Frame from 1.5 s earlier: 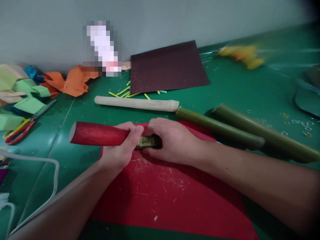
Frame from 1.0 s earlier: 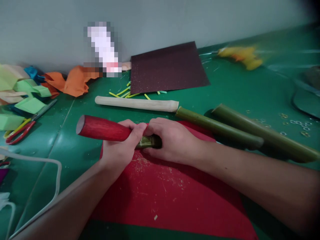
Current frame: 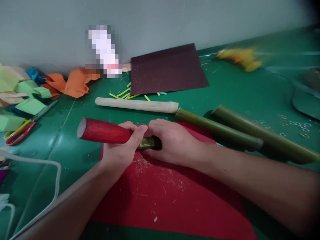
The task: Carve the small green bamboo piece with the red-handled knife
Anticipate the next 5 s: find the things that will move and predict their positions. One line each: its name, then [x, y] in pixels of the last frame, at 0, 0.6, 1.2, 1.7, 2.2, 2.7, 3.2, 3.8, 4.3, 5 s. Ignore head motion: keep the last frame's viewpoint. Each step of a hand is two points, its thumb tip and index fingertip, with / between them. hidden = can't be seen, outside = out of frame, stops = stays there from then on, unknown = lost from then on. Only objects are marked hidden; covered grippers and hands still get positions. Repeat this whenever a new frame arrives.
red-handled knife: [110, 133] [107, 137] [110, 138] [108, 136] [107, 136] [109, 136] [106, 139] stops
left hand: [143, 126]/[138, 138] [141, 123]/[136, 143] [143, 124]/[138, 137] [142, 123]/[137, 142] [140, 127]/[136, 149] [143, 128]/[139, 142] [142, 129]/[135, 147] [142, 130]/[138, 144] [144, 127]/[137, 143] [141, 129]/[135, 148]

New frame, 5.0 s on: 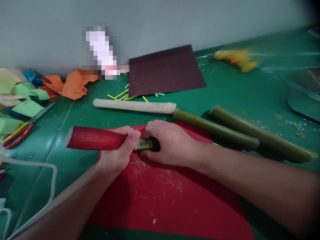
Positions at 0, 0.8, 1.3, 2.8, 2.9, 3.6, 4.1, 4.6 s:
left hand: [138, 130]/[133, 149] [140, 131]/[134, 149] [140, 125]/[136, 139] [140, 129]/[135, 144] [141, 126]/[136, 137] [138, 130]/[134, 149] [139, 129]/[136, 143] [139, 128]/[134, 146]

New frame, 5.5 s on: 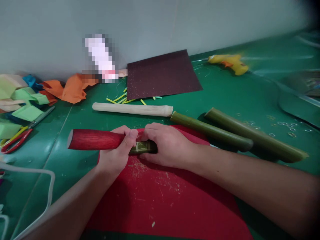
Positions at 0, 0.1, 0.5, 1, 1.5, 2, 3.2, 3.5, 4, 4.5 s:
left hand: [135, 128]/[132, 146] [134, 128]/[132, 147] [135, 132]/[132, 150] [137, 130]/[133, 142] [138, 130]/[132, 149] [138, 133]/[134, 141] [138, 129]/[134, 139] [137, 129]/[132, 146] [139, 134]/[135, 147] [137, 133]/[133, 146]

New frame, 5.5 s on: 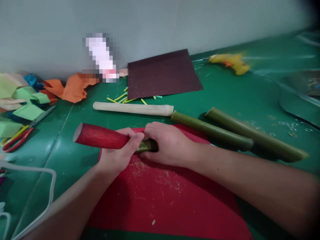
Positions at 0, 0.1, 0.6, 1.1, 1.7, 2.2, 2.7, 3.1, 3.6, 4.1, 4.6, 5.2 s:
left hand: [140, 135]/[135, 148] [140, 134]/[135, 145] [140, 133]/[133, 149] [139, 131]/[136, 142] [140, 134]/[135, 148] [138, 131]/[133, 146] [139, 132]/[135, 143] [136, 129]/[132, 145] [140, 133]/[136, 142] [138, 130]/[132, 146] [140, 130]/[137, 139] [139, 133]/[134, 149]

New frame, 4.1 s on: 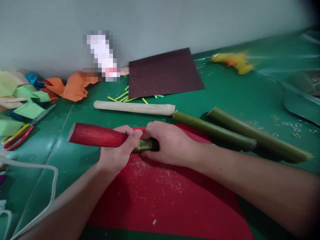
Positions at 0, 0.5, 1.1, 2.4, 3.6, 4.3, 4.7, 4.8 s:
red-handled knife: [105, 137] [111, 141] [108, 140] [109, 138] [104, 137] [107, 142] [99, 133] [105, 137]
left hand: [139, 130]/[133, 146] [141, 129]/[139, 138] [141, 133]/[135, 148] [141, 131]/[137, 141] [139, 130]/[132, 149] [140, 131]/[136, 145] [133, 125]/[128, 146] [139, 129]/[132, 147]

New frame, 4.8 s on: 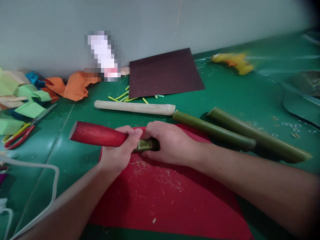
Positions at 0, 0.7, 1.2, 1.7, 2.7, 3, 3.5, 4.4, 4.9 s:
red-handled knife: [106, 137] [103, 135] [109, 138] [106, 137] [112, 129] [110, 131] [103, 138] [107, 137] [103, 140]
left hand: [139, 128]/[132, 147] [138, 126]/[132, 143] [143, 133]/[137, 147] [139, 131]/[134, 148] [143, 129]/[135, 142] [140, 125]/[134, 138] [128, 129]/[135, 140] [134, 133]/[133, 144] [131, 133]/[132, 145]

